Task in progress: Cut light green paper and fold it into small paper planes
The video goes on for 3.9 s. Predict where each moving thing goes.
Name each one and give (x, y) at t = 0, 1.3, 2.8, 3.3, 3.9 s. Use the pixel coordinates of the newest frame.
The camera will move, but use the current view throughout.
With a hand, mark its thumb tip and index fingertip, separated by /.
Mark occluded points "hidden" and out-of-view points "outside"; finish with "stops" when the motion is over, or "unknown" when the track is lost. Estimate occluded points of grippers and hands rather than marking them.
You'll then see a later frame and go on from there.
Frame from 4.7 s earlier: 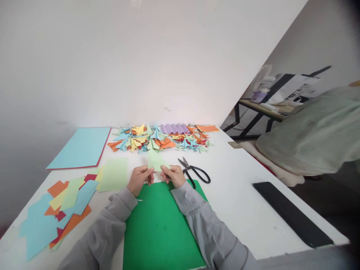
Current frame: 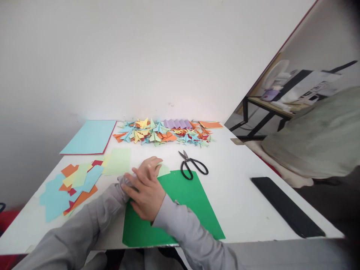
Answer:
left hand: (163, 163)/(163, 162) (162, 171)/(166, 167) stops
right hand: (133, 201)/(122, 184) (166, 169)/(162, 168) (164, 167)/(166, 170) (164, 167)/(166, 172) (163, 169)/(166, 174)

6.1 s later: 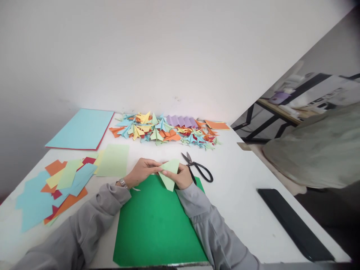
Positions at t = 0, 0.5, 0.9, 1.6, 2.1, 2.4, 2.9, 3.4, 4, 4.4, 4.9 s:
light green folded paper: (169, 173) (170, 173) (170, 173) (171, 172) (171, 173) (171, 173) (171, 174) (170, 177) (168, 179) stops

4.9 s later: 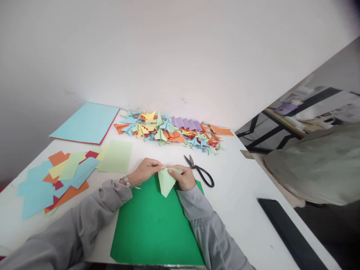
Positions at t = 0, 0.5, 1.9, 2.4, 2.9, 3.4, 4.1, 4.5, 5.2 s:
light green folded paper: (166, 181) (165, 180) (162, 179) (161, 180) (161, 179) (161, 177) (161, 179) stops

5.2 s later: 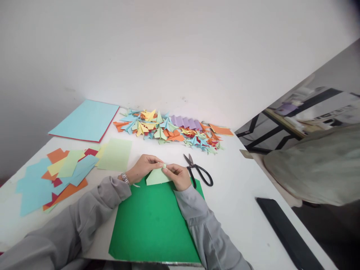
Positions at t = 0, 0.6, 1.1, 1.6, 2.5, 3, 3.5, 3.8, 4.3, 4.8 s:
left hand: (164, 165)/(164, 165) (164, 166)/(164, 166) (164, 164)/(163, 167) (164, 166)/(162, 168) (164, 164)/(161, 168) (164, 166)/(159, 170) (163, 163)/(157, 169) stops

